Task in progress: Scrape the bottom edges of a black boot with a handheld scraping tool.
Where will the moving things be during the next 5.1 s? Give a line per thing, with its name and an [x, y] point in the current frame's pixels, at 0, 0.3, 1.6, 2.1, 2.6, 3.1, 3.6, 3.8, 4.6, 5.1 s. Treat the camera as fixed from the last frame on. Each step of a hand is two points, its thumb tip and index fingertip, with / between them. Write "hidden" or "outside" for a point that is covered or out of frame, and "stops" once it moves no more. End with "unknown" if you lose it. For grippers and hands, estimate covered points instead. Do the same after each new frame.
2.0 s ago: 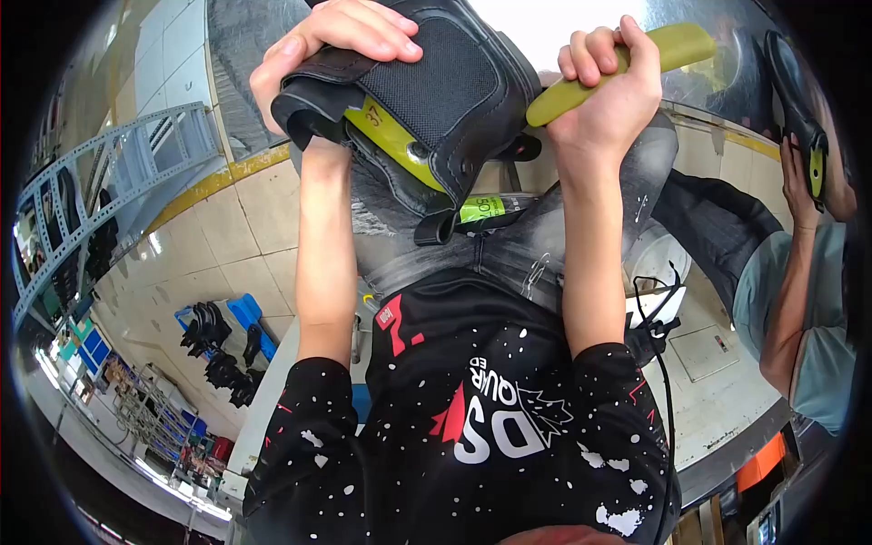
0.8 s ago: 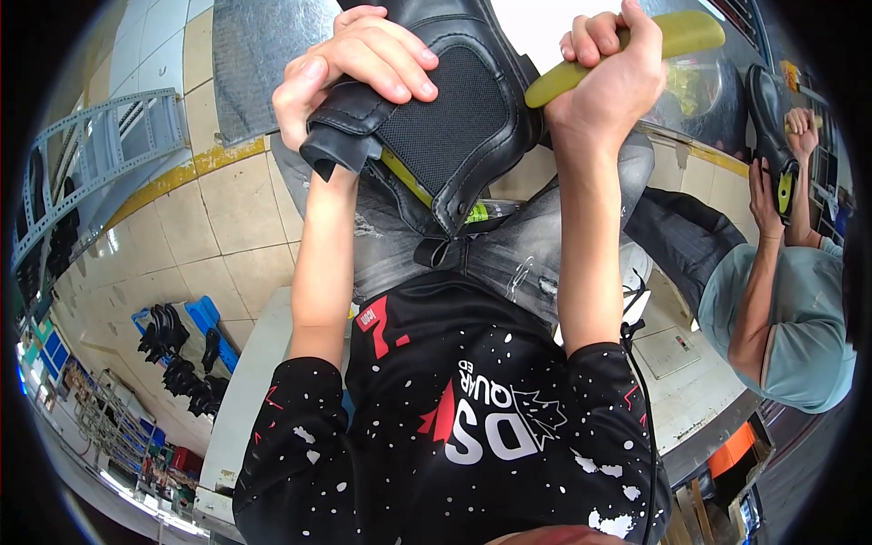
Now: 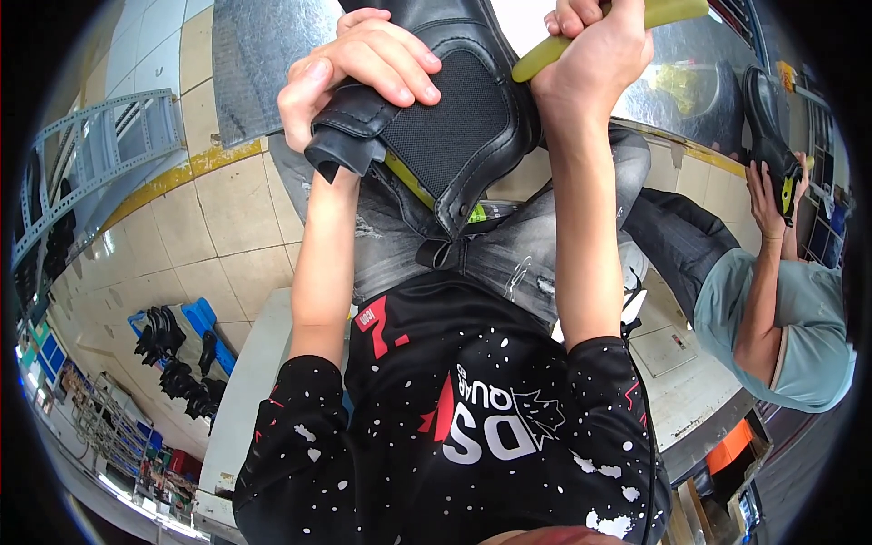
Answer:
black ankle boot: [443, 95] [439, 98] [426, 83] [425, 78] [422, 74] [425, 67] [417, 55] [414, 54] [407, 53] hidden
olive-green scraping tool: [606, 27] [606, 26] outside outside outside outside outside outside outside outside
left hand: [312, 78]/[387, 101] [310, 82]/[384, 103] [317, 86]/[398, 111] [319, 83]/[391, 118] [319, 84]/[392, 120] [326, 84]/[399, 121] [322, 87]/[396, 127] [322, 87]/[397, 128] [332, 89]/[405, 136] unknown
right hand: outside/[614, 6] outside/[615, 4] outside outside outside unknown

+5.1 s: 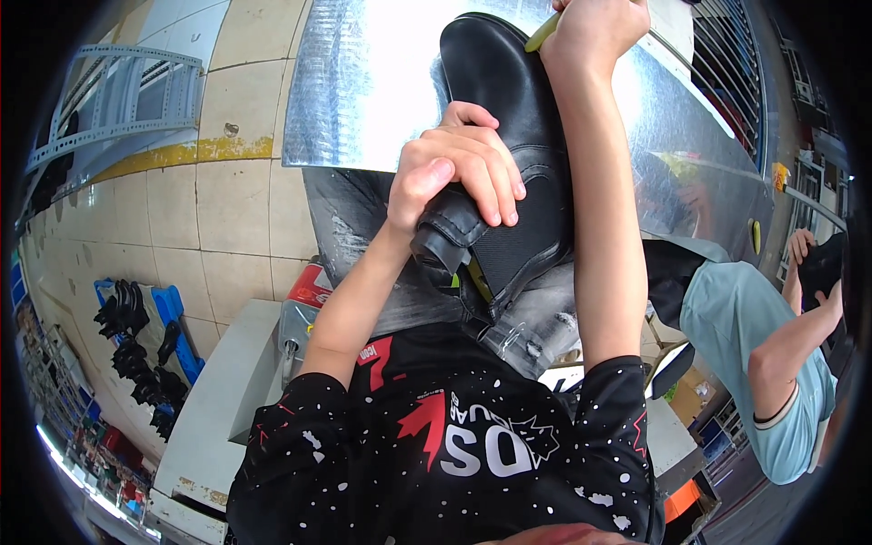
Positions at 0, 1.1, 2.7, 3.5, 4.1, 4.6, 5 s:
black ankle boot: hidden [544, 177] [526, 157] [524, 151] [546, 184] [541, 181] [547, 169]
olive-green scraping tool: [579, 10] [645, 98] [636, 47] [618, 29] outside [653, 185] [643, 167]
right hand: outside [670, 62]/[654, 73] [664, 0]/[646, 15] outside outside [681, 162]/[664, 164] [670, 142]/[651, 148]

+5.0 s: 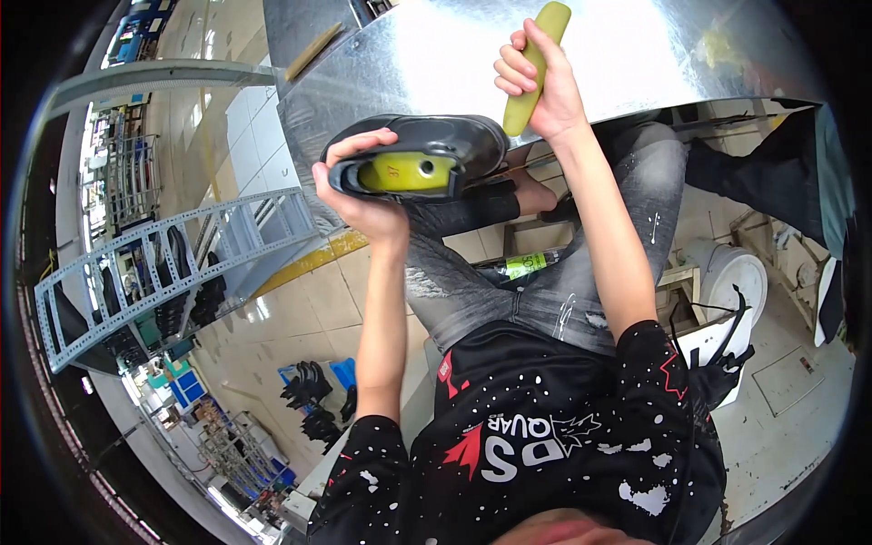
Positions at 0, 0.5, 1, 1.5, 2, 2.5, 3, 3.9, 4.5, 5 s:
black ankle boot: [422, 153] [411, 148] [415, 123] [423, 128] [423, 133] [425, 129] [442, 118] [492, 100] [477, 110] [470, 114]
olive-green scraping tool: [535, 68] [518, 73] [540, 63] [548, 63] [547, 63] [559, 61] [572, 28] [575, 31] [550, 28] [548, 24]
left hand: [310, 170]/[369, 140] [408, 185]/[404, 113] [416, 172]/[399, 155] [418, 182]/[410, 164] [421, 188]/[404, 124] [423, 184]/[411, 128] [429, 95]/[438, 106] [380, 71]/[405, 49] [355, 34]/[387, 53] [363, 38]/[391, 59]
right hand: [530, 24]/[521, 47] [509, 36]/[508, 59] [531, 28]/[529, 44] [545, 20]/[545, 40] [538, 18]/[542, 37] [572, 26]/[565, 43] outside/[557, 12] outside/[558, 30] outside/[535, 24] outside/[532, 10]

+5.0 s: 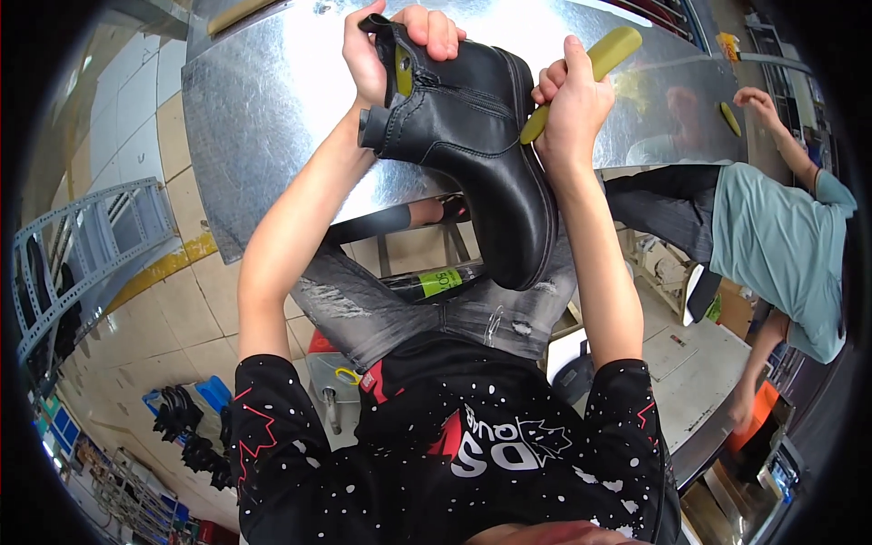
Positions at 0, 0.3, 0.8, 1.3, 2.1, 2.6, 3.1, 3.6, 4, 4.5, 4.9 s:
black ankle boot: [474, 140] [474, 137] [477, 138] [478, 136] [483, 131] [479, 136] [472, 140] [472, 143] [472, 138] [467, 143] [456, 135]
olive-green scraping tool: [579, 82] [577, 70] [575, 56] [577, 33] outside [570, 3] [587, 24] [592, 34] [604, 53] [600, 32] [576, 44]
left hand: [376, 4]/[401, 45] [369, 4]/[406, 46] [371, 2]/[407, 43] [371, 2]/[413, 43] [376, 3]/[420, 45] [376, 5]/[417, 51] [375, 7]/[397, 53] [376, 8]/[397, 51] [372, 4]/[406, 51] [384, 5]/[399, 46] [357, 9]/[382, 40]
right hand: [574, 38]/[569, 61] [571, 29]/[567, 50] [567, 14]/[569, 38] outside/[569, 13] outside outside outside/[579, 12] outside/[583, 19] [637, 19]/[598, 48] outside/[578, 21] outside/[575, 20]

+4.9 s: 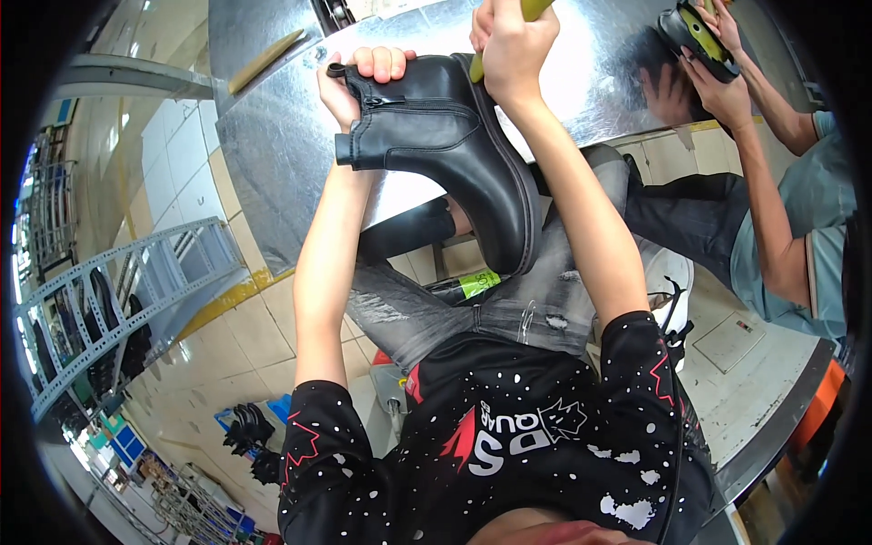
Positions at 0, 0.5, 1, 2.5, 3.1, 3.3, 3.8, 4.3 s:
black ankle boot: [450, 140] [471, 130] [489, 143] [450, 147] [403, 148] [439, 147] [431, 146] [333, 256]
olive-green scraping tool: [512, 25] [581, 100] [616, 166] [601, 181] [522, 49] [532, 33] [518, 25] [524, 24]
left hand: [332, 55]/[357, 75] [352, 18]/[389, 42] outside/[429, 10] [289, 83]/[349, 55] [263, 189]/[284, 152] [346, 183]/[306, 136] [398, 157]/[357, 119] [322, 264]/[265, 255]
right hand: outside/[501, 3] [584, 71]/[569, 102] [612, 132]/[606, 153] [608, 145]/[597, 164] [497, 25]/[502, 38] [521, 5]/[510, 10] outside/[497, 2] [508, 4]/[504, 9]

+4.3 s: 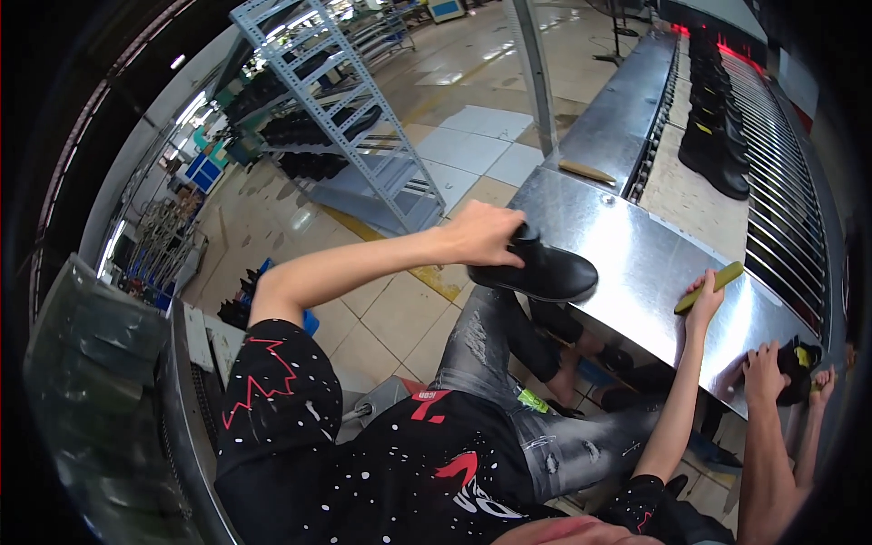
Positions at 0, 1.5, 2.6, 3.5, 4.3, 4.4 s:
black ankle boot: [534, 266] [151, 425] hidden hidden hidden hidden
olive-green scraping tool: [708, 287] [716, 288] [711, 305] [699, 291] stops
left hand: [520, 266]/[508, 230] [135, 412]/[120, 417] [571, 210]/[559, 190] [581, 222]/[583, 214] [690, 146]/[685, 131] [692, 148]/[687, 132]
right hand: [710, 267]/[707, 270] [708, 251]/[701, 257] [710, 288]/[722, 287] [693, 284]/[719, 276] [690, 286]/[714, 274] unknown

